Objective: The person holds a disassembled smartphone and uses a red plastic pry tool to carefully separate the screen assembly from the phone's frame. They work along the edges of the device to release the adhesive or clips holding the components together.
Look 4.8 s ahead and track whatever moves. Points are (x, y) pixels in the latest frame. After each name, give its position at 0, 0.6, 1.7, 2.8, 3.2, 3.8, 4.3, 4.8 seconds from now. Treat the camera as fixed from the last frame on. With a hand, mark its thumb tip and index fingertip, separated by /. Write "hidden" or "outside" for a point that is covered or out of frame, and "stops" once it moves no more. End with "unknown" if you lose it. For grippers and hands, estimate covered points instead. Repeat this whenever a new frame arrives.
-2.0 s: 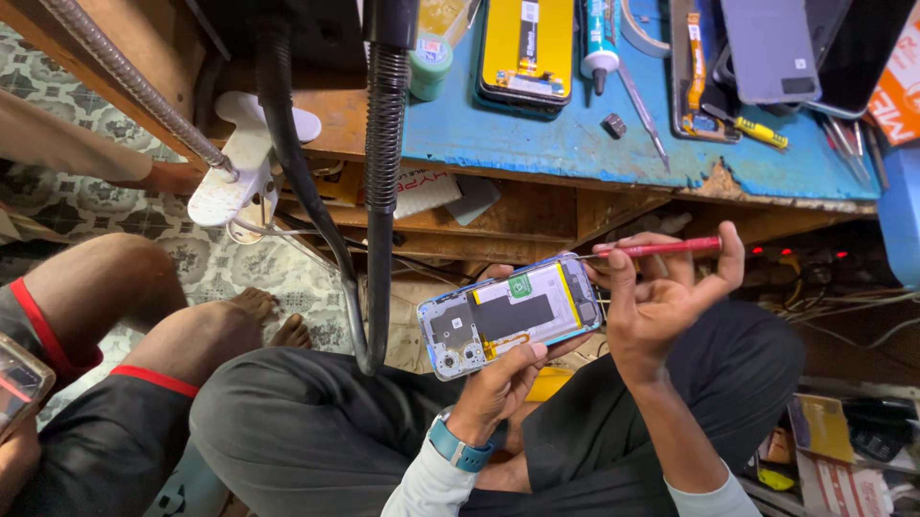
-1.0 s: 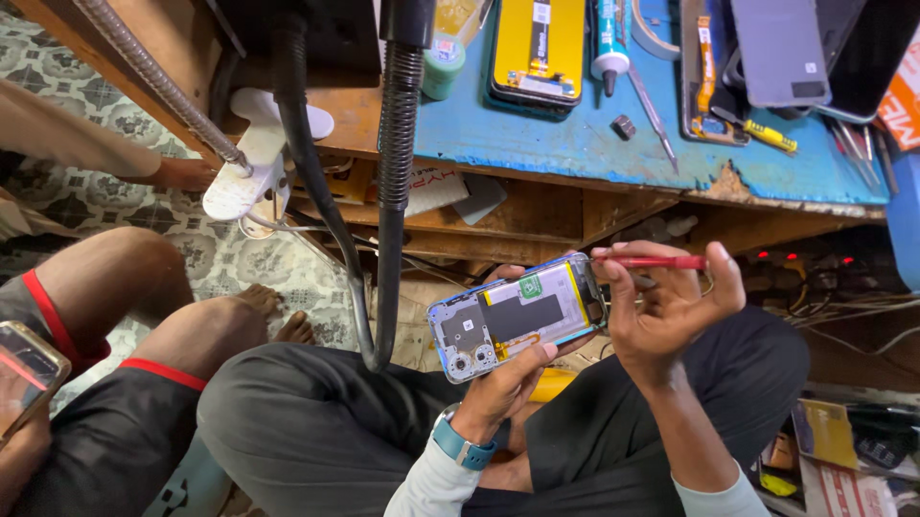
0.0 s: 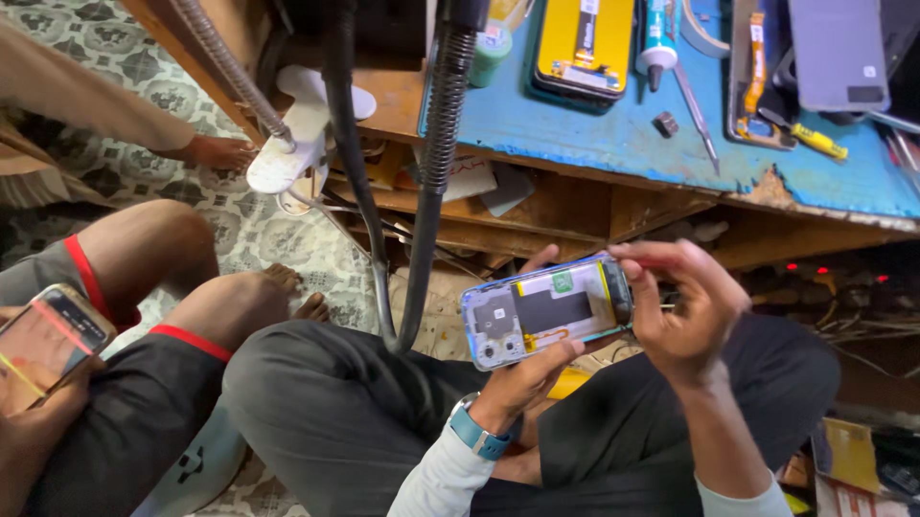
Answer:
opened blue smartphone: (548, 310) (550, 309) (544, 307) (541, 307) (535, 305) (530, 305) (529, 306) (536, 313)
red precision screwdriver: (645, 263) (649, 244) (643, 250) (767, 139) (699, 212) (636, 286) (640, 281) (646, 317)
small dark magnet with screws: (666, 125) (666, 125) (666, 125) (666, 125) (649, 207) (605, 275) (600, 261) (601, 284)
right hand: (630, 263)/(685, 238) (650, 248)/(673, 224) (657, 244)/(675, 225) (703, 168)/(745, 126) (653, 220)/(684, 195) (622, 281)/(621, 256) (618, 269)/(641, 240) (613, 302)/(644, 264)

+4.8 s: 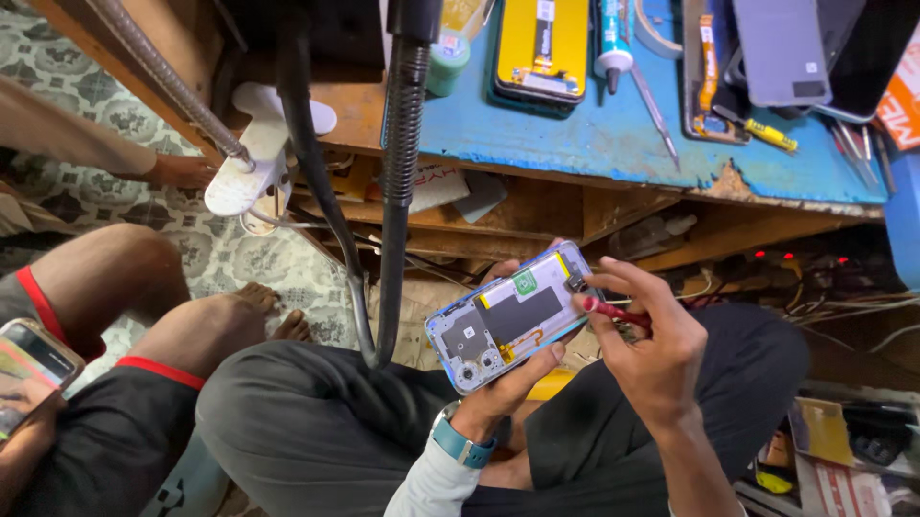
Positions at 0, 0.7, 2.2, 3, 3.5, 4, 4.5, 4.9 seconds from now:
opened blue smartphone: (513, 317) (550, 385) (536, 407) (540, 409) stops
red precision screwdriver: (621, 314) (631, 312) (546, 372) (585, 322) (584, 327) (555, 333) stops
small dark magnet with screws: (575, 284) (594, 323) (528, 372) (534, 378) stops
left hand: (560, 346)/(517, 262) (524, 342)/(544, 302) (502, 356)/(528, 320) (507, 354)/(529, 319) (506, 355)/(534, 322) (508, 355)/(536, 326) stops
right hand: (589, 302)/(615, 262) (614, 327)/(599, 312) (539, 390)/(540, 357) (573, 332)/(625, 300) (570, 332)/(619, 308) (565, 336)/(575, 325) (559, 338)/(577, 320) (559, 332)/(572, 315)

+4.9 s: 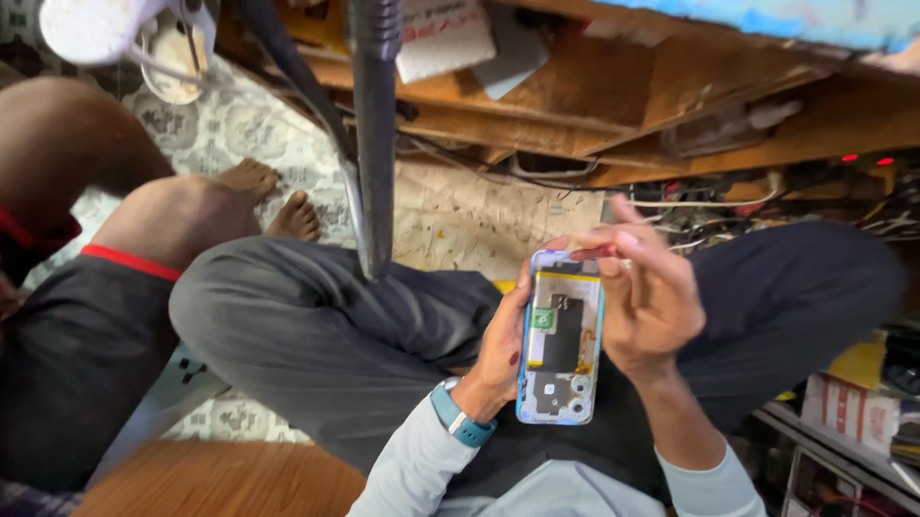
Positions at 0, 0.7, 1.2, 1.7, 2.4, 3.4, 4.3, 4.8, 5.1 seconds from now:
red precision screwdriver: (592, 253) (597, 252) (650, 241) (596, 299) (625, 280) (599, 335) (567, 277) (574, 290) (614, 237)
small dark magnet with screws: (561, 302) (562, 302) (558, 302) (564, 295) (575, 257) (561, 297) (561, 311) stops
left hand: (526, 272)/(565, 241) (528, 275)/(567, 242) (530, 275)/(569, 239) (526, 278)/(565, 241) (529, 276)/(560, 234) (527, 275)/(555, 232) (529, 276)/(561, 234) (523, 272)/(550, 225) (527, 273)/(552, 224)
right hand: (600, 258)/(625, 240) (602, 264)/(641, 237) (624, 257)/(727, 213) (572, 299)/(589, 274) (588, 269)/(639, 213) (566, 307)/(589, 276) (582, 287)/(582, 260) (582, 303)/(571, 281) (600, 249)/(681, 199)

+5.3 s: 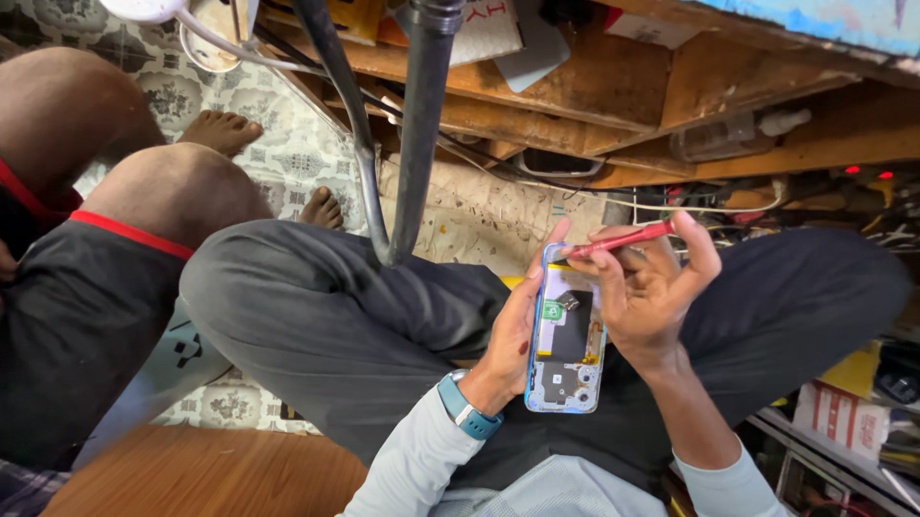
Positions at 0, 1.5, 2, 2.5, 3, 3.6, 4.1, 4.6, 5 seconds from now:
red precision screwdriver: (618, 241) (572, 266) (575, 256) (600, 262) (665, 266) (590, 305) (613, 304) (602, 335) (637, 300)
small dark magnet with screws: (568, 300) (564, 260) (563, 256) (563, 262) (574, 269) (563, 274) (571, 262) (574, 292) (561, 300)
left hand: (541, 268)/(564, 225) (535, 273)/(569, 243) (537, 264)/(573, 239) (542, 270)/(581, 240) (548, 277)/(588, 243) (548, 278)/(578, 235) stops
right hand: (602, 253)/(677, 217) (569, 266)/(594, 258) (581, 254)/(603, 241) (585, 264)/(634, 247) (637, 282)/(752, 249) (579, 291)/(603, 266) (573, 281)/(611, 233) (576, 304)/(590, 293) (622, 287)/(630, 275)

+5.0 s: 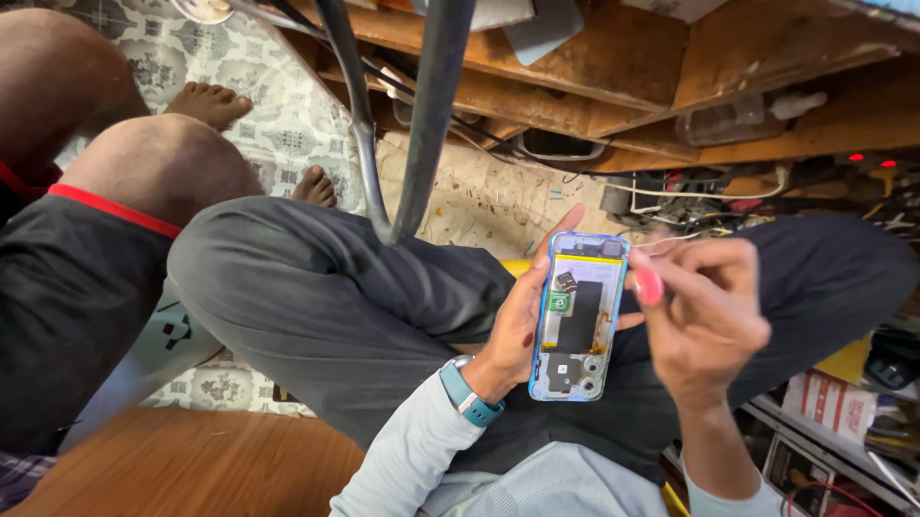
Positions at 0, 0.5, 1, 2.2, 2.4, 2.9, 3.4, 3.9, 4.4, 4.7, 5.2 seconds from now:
opened blue smartphone: (578, 317) (576, 316) (579, 318) (582, 320) (574, 320) (583, 317) (559, 295) (556, 290) (548, 286) stops
red precision screwdriver: (645, 281) (648, 221) (645, 199) (645, 197) (638, 203) (667, 191) hidden hidden hidden (860, 362) (819, 331)
small dark magnet with screws: (565, 281) (565, 280) (578, 286) (580, 289) (571, 285) (580, 287) (543, 266) (536, 259) (526, 254) (520, 249) (517, 245)
left hand: (546, 257)/(579, 210) (547, 256)/(574, 211) (552, 254)/(583, 212) (555, 255)/(586, 212) (548, 251)/(578, 209) (559, 252)/(590, 207) (513, 238)/(535, 184) (503, 236)/(520, 182) (496, 232)/(518, 183) (536, 250)/(517, 193) (534, 247)/(516, 192)
right hand: (630, 268)/(640, 256) (625, 228)/(713, 201) (630, 210)/(707, 161) (631, 205)/(707, 156) (618, 214)/(698, 170) (666, 201)/(723, 138) (795, 441)/(830, 366) (812, 476)/(835, 428) (826, 456)/(845, 433) (847, 380)/(883, 368) (787, 306)/(816, 279)

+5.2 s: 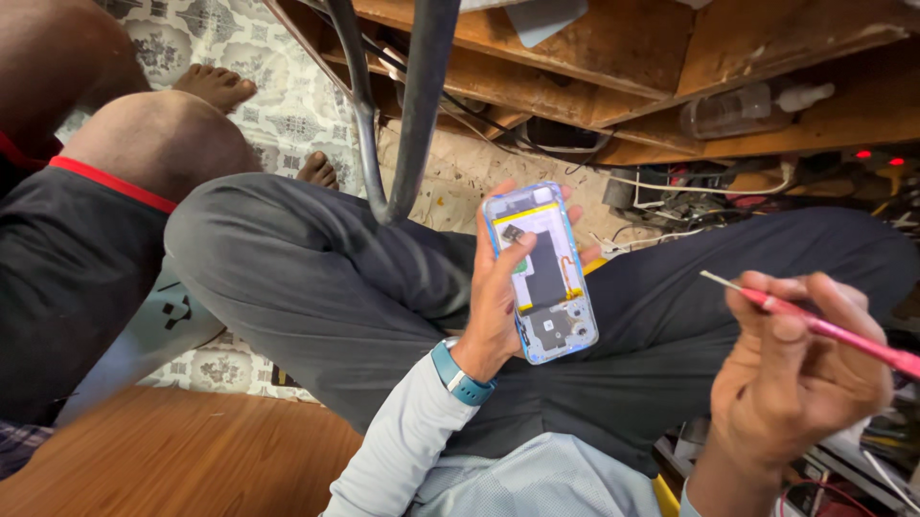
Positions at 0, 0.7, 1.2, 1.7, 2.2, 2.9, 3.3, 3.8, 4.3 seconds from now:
opened blue smartphone: (540, 273) (566, 297) (566, 300) (563, 300) (566, 301) stops
red precision screwdriver: (812, 326) (636, 236) (616, 230) (615, 205) (616, 211) (573, 238) (576, 224) (595, 225) (648, 207)
small dark magnet with screws: (513, 234) (561, 283) (563, 284) (561, 283) (565, 282) (568, 283) stops
left hand: (530, 236)/(514, 181) (560, 263)/(565, 202) (562, 262)/(569, 208) (560, 262)/(571, 209) (563, 264)/(575, 208) (568, 264)/(578, 212) (567, 263)/(574, 210) (567, 263)/(575, 209) (573, 262)/(581, 210)
right hand: (781, 300)/(811, 273) (607, 241)/(729, 221) (586, 232)/(675, 208) (587, 221)/(676, 176) (587, 225)/(680, 182) (573, 245)/(607, 230) (585, 231)/(609, 211) (582, 236)/(645, 206) (622, 220)/(729, 184)

